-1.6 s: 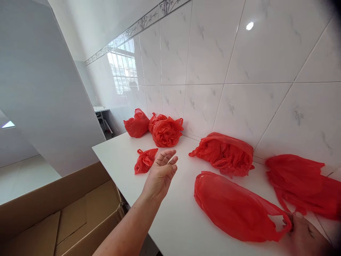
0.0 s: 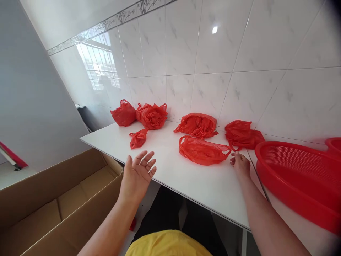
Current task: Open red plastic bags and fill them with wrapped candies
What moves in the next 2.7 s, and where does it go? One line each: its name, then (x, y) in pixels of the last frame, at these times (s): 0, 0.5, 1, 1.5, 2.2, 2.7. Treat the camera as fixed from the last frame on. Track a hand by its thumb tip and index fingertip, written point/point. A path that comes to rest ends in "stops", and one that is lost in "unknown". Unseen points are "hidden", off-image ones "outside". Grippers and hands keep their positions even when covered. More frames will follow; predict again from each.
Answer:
left hand: (139, 156)/(145, 156) (165, 153)/(164, 156) (186, 137)/(182, 133) (186, 142)/(182, 136) (180, 136)/(181, 136) (185, 143)/(181, 135)
right hand: (236, 152)/(231, 155) (236, 152)/(231, 155) (232, 148)/(229, 155) (206, 151)/(204, 148) (198, 155)/(195, 151) (198, 154)/(196, 149)

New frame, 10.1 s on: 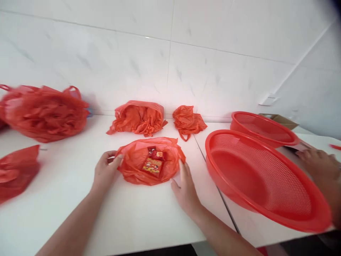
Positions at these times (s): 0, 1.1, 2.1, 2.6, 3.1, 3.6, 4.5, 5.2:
red plastic bag: (150, 161) (129, 161) (107, 170) (140, 151) (143, 152) (134, 155) (145, 168) (145, 166)
small dark red wrapped candies: (156, 153) (142, 157) hidden hidden hidden hidden hidden hidden
left hand: (123, 154)/(120, 153) (89, 102)/(82, 81) (57, 177)/(61, 155) (126, 145)/(131, 142) (143, 158)/(145, 145) (120, 138)/(123, 149) (146, 156)/(146, 148) (134, 144)/(140, 141)
right hand: (174, 179)/(179, 159) (173, 149)/(173, 134) (127, 189)/(151, 141) (162, 127)/(161, 125) unknown

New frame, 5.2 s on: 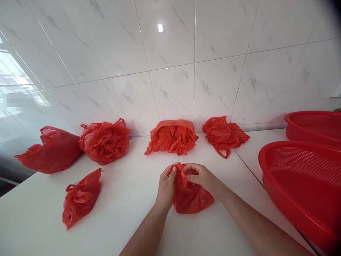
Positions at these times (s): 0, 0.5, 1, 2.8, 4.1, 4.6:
red plastic bag: (190, 192) (193, 192) (190, 177) (114, 188) hidden outside
left hand: (176, 167)/(179, 162) (180, 178)/(184, 173) (161, 169)/(162, 170) (110, 183)/(94, 176) unknown
right hand: (186, 175)/(183, 174) (191, 174)/(186, 168) (211, 163)/(210, 159) (188, 184)/(185, 183) stops

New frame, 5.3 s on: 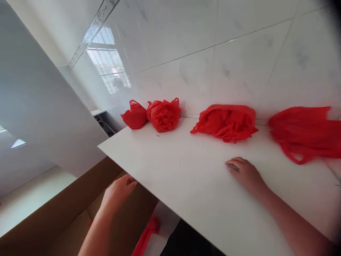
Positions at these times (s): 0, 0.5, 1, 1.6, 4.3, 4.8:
red plastic bag: hidden hidden hidden hidden (226, 121) (242, 137)
left hand: (136, 183)/(134, 185) (200, 177)/(197, 164) (202, 171)/(198, 157) (205, 152)/(199, 143) unknown
right hand: (230, 167)/(226, 165) (235, 172)/(232, 164) (238, 178)/(236, 170) (261, 152)/(273, 143) (267, 136)/(262, 139) (261, 140)/(255, 141)

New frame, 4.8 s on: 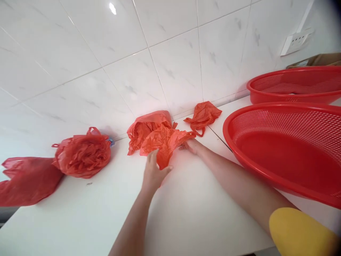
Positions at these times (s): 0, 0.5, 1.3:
red plastic bag: (165, 142) (160, 149) (169, 175)
left hand: (169, 166)/(159, 150) (143, 160)/(144, 160) (152, 164)/(153, 165)
right hand: (177, 137)/(175, 139) (182, 132)/(180, 132) (162, 141)/(160, 140)

